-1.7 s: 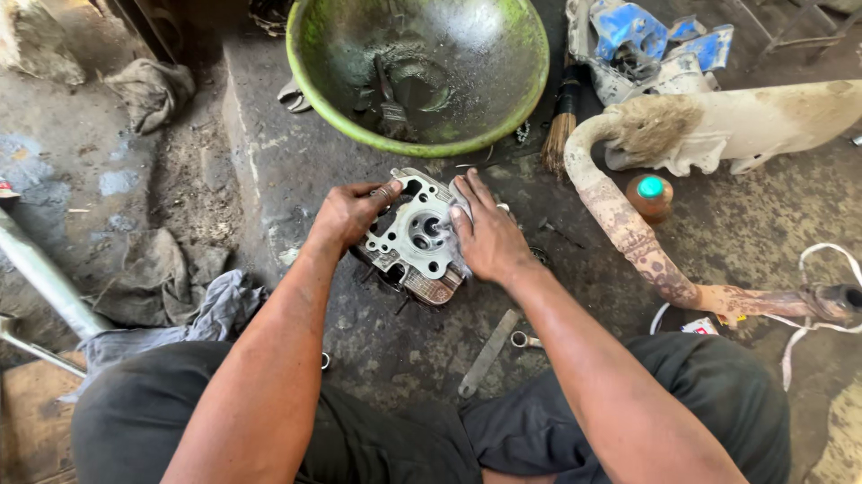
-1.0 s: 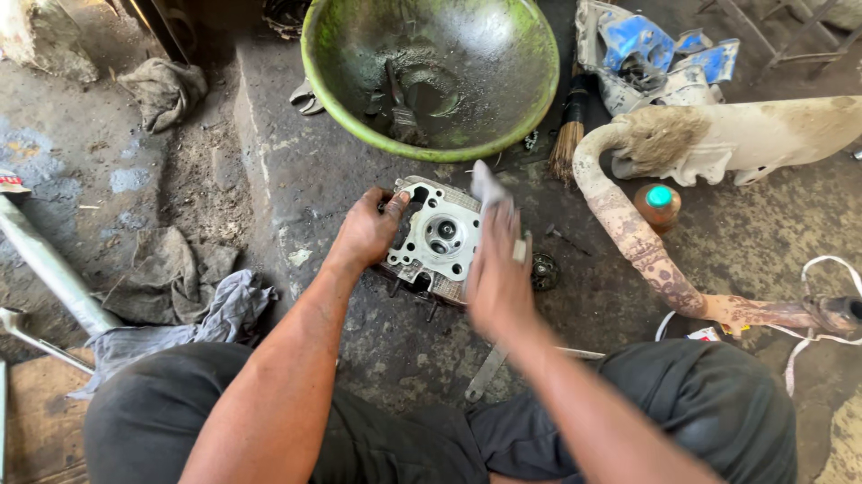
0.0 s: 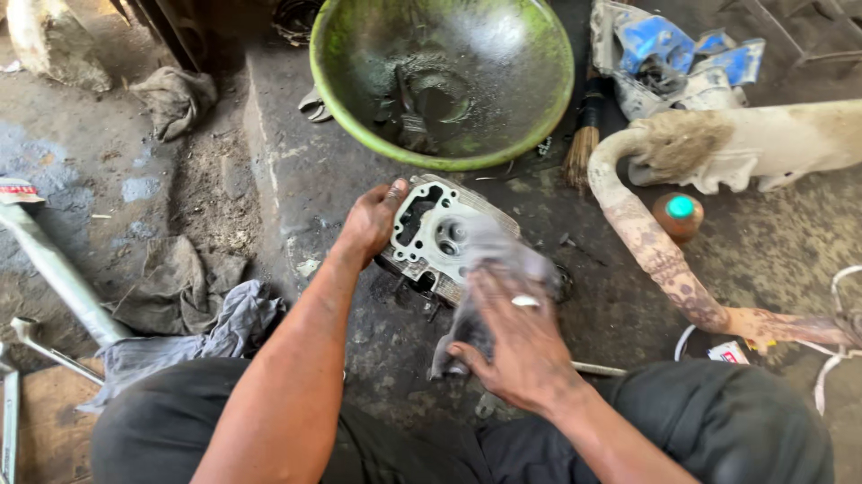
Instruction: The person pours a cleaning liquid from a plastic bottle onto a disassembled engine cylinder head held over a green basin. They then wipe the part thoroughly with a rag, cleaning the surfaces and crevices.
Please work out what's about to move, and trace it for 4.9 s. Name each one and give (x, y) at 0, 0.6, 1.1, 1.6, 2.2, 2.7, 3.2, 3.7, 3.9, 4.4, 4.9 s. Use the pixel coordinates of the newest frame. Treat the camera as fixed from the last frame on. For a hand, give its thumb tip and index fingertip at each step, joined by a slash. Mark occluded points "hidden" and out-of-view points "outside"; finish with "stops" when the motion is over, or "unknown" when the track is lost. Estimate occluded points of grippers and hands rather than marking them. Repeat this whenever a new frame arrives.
metal engine cylinder head: (444, 238) (434, 233) (420, 224) (433, 221) (457, 231) (453, 229) (454, 238) (454, 240) (453, 243) (445, 234) (443, 230)
grey wiping rag: (488, 280) (463, 281) (470, 247) (440, 284) (456, 307) (470, 301) (505, 256) (512, 251) (532, 242) (532, 260) (524, 232)
left hand: (402, 180)/(405, 196) (421, 183)/(412, 199) (422, 182)/(416, 195) (408, 182)/(414, 195) (424, 191)/(416, 192) (421, 194)/(412, 193) (421, 194)/(413, 194) (411, 198)/(402, 200) (401, 205)/(388, 208) (392, 219)/(382, 225) (387, 222)/(374, 232)
right hand: (445, 346)/(473, 266) (452, 269)/(454, 218) (419, 260)/(428, 213) (448, 220)/(501, 190) (480, 264)/(524, 228) (522, 259)/(518, 238) (513, 267)/(506, 230) (518, 266)/(511, 245) (531, 235)/(528, 211) (538, 236)/(548, 225) (533, 217)/(528, 206)

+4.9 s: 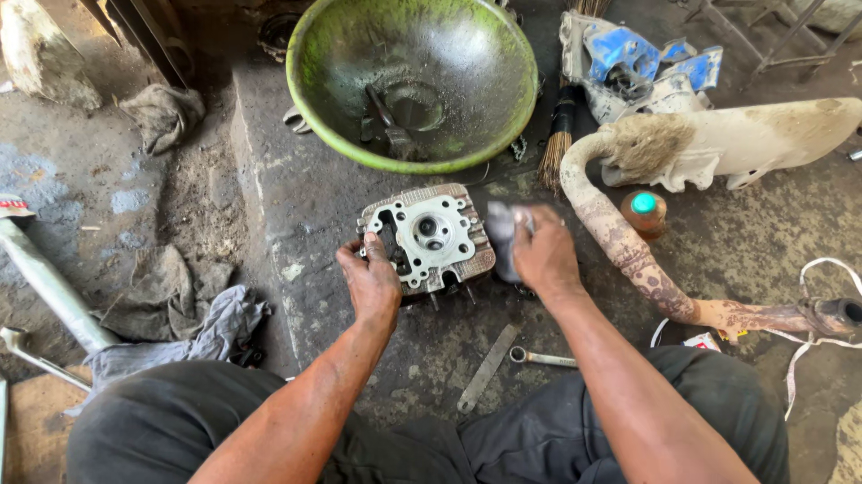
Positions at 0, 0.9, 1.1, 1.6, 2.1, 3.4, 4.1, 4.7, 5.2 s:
metal engine cylinder head: (427, 239) (431, 234) (434, 234) (446, 235) (438, 231) (448, 226) (437, 220) (437, 220) (439, 236)
grey wiping rag: (504, 239) (494, 215) (502, 254) (507, 211) (471, 247) (499, 268) (572, 240) (509, 318) (531, 256)
left hand: (371, 234)/(360, 244) (389, 238)/(369, 247) (388, 237)/(369, 248) (381, 198)/(380, 209) (378, 201)/(382, 211) (381, 198)/(380, 203) (510, 256)/(506, 257) (513, 270)/(492, 275) (392, 183)/(383, 188)
right hand: (512, 224)/(508, 214) (500, 243)/(503, 225) (508, 255)/(509, 229) (505, 235)/(502, 216) (437, 289)/(433, 260) (432, 306)/(426, 280) (648, 179)/(606, 173) (551, 284)/(552, 296) (565, 203)/(541, 224)

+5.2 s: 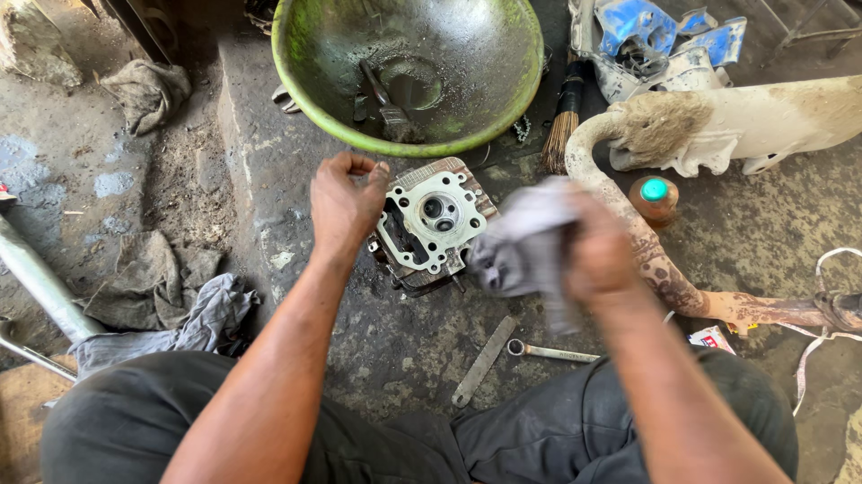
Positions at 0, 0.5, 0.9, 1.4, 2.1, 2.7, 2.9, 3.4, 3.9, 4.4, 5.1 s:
grey wiping rag: (525, 246) (452, 212) (442, 239) (433, 239) (457, 237) (485, 251) (491, 278) (508, 222) (490, 257) (519, 320) (471, 322)
left hand: (382, 169)/(374, 175) (393, 188)/(380, 194) (392, 187)/(380, 194) (390, 187)/(379, 190) (369, 183)/(375, 187) (373, 182)/(380, 187) (372, 177)/(385, 188) (370, 181)/(383, 191) (388, 186)/(385, 186) (435, 290)/(450, 218) (444, 284)/(452, 215)
right hand: (562, 190)/(536, 213) (383, 268)/(415, 179) (412, 248)/(421, 202) (404, 217)/(410, 181) (408, 232)/(395, 226) (484, 258)/(480, 227) (487, 271)/(493, 265) (472, 270)/(494, 255) (488, 307)/(479, 300) (487, 283)/(489, 283) (450, 302)/(450, 259)

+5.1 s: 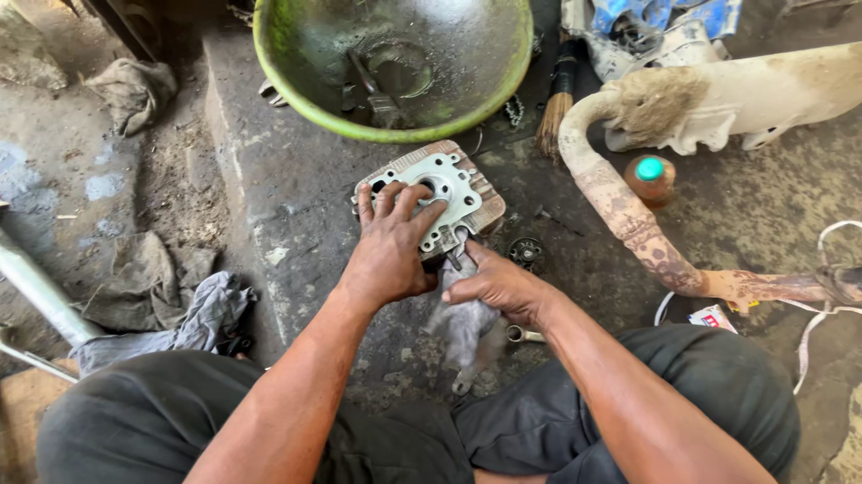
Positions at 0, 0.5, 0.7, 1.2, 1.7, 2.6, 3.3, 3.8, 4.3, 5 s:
metal engine cylinder head: (430, 204) (430, 205) (429, 204) (434, 204) (430, 209) (419, 168) (413, 178) (415, 178) (411, 175) (418, 179)
grey wiping rag: (466, 312) (471, 303) (467, 309) (455, 304) (467, 319) (482, 251) (461, 206) (465, 253) (513, 230) (479, 220)
left hand: (437, 274)/(442, 204) (436, 276)/(439, 207) (432, 274)/(439, 206) (426, 264)/(432, 215) (427, 269)/(434, 220) (430, 221)/(402, 161) (434, 231)/(410, 167) (442, 234)/(417, 169) (430, 224)/(402, 161) (433, 237)/(422, 163)
right hand: (443, 293)/(443, 249) (482, 294)/(472, 247) (455, 292)/(458, 244) (455, 271)/(442, 260) (480, 324)/(482, 292) (502, 236)/(499, 224) (468, 218)/(472, 209) (468, 206)/(457, 192) (543, 190)/(543, 190) (508, 210)/(491, 190)

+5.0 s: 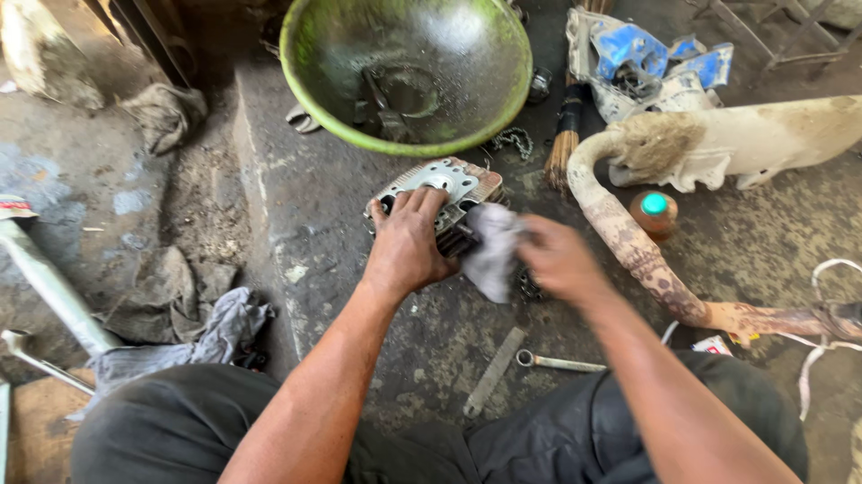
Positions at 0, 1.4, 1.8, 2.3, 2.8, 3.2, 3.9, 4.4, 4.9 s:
metal engine cylinder head: (438, 208) (438, 247) (429, 241) (432, 237) (423, 240) (413, 248) (445, 230) (432, 242) (449, 244)
grey wiping rag: (493, 250) (540, 206) (481, 203) (496, 197) (470, 194) (462, 204) (443, 254) (467, 256) (580, 245)
left hand: (449, 264)/(442, 195) (439, 217)/(425, 194) (425, 209)/(412, 186) (415, 207)/(407, 190) (413, 205)/(402, 188) (417, 186)/(415, 182) (401, 184)/(399, 185) (415, 189)/(406, 188) (449, 204)/(426, 195)
right hand: (521, 241)/(505, 222) (537, 188)/(518, 193) (478, 218)/(485, 206) (483, 229)/(478, 208) (497, 222)/(475, 201) (447, 234)/(465, 237) (424, 316)/(411, 284) (454, 239)/(458, 224) (598, 183)/(599, 193)

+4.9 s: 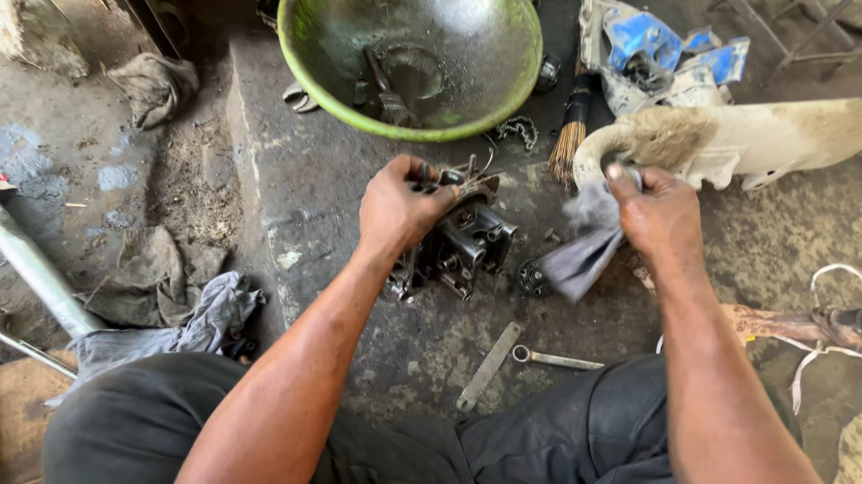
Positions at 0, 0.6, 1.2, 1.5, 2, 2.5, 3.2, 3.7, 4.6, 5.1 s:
metal engine cylinder head: (451, 233) (449, 230) (450, 231) (449, 233) (452, 227) (432, 230) (421, 226) (421, 228) (426, 222) (416, 226)
grey wiping rag: (586, 239) (490, 214) (505, 196) (493, 271) (544, 209) (511, 316) (501, 275) (485, 270) (507, 229) (493, 265)
left hand: (454, 191)/(429, 180) (468, 203)/(443, 182) (460, 198)/(435, 181) (461, 197)/(437, 181) (454, 192)/(432, 179) (420, 176)/(401, 180) (397, 171)/(386, 177) (417, 179)/(385, 170) (417, 194)/(378, 175) (413, 192)/(371, 170)
right hand: (610, 175)/(610, 186) (464, 257)/(473, 219) (514, 226)/(518, 197) (493, 261)/(485, 223) (552, 199)/(553, 190) (523, 242)/(519, 239) (515, 255)/(500, 234) (512, 234)/(512, 226) (496, 212)/(497, 184) (509, 234)/(508, 226)

